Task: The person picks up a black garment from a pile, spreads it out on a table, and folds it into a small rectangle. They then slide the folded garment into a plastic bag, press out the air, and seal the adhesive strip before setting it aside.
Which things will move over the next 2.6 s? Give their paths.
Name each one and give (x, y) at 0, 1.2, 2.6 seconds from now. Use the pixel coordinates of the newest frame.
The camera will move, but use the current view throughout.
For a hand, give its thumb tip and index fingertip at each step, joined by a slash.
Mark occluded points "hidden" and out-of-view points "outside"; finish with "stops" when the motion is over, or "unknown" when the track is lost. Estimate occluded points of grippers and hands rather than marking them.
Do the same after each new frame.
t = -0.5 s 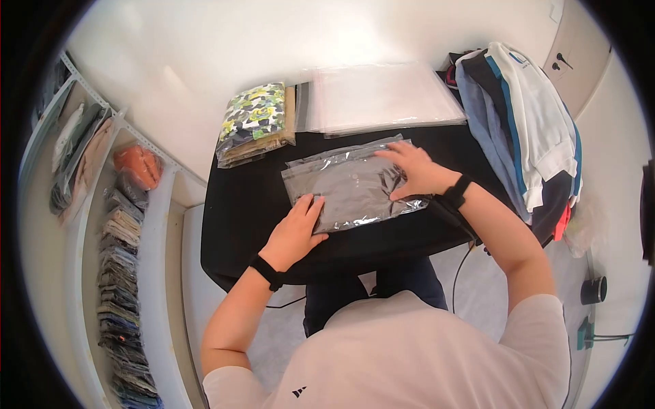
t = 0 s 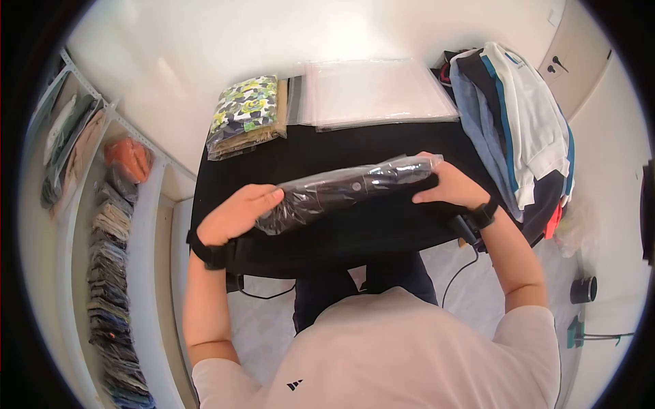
black garment in clear plastic bag: (348, 191) (337, 186) (242, 94)
left hand: (282, 191)/(286, 205) (271, 183)/(284, 196) (224, 109)/(226, 110)
right hand: (416, 197)/(403, 169) (404, 183)/(400, 189) (420, 181)/(413, 179)

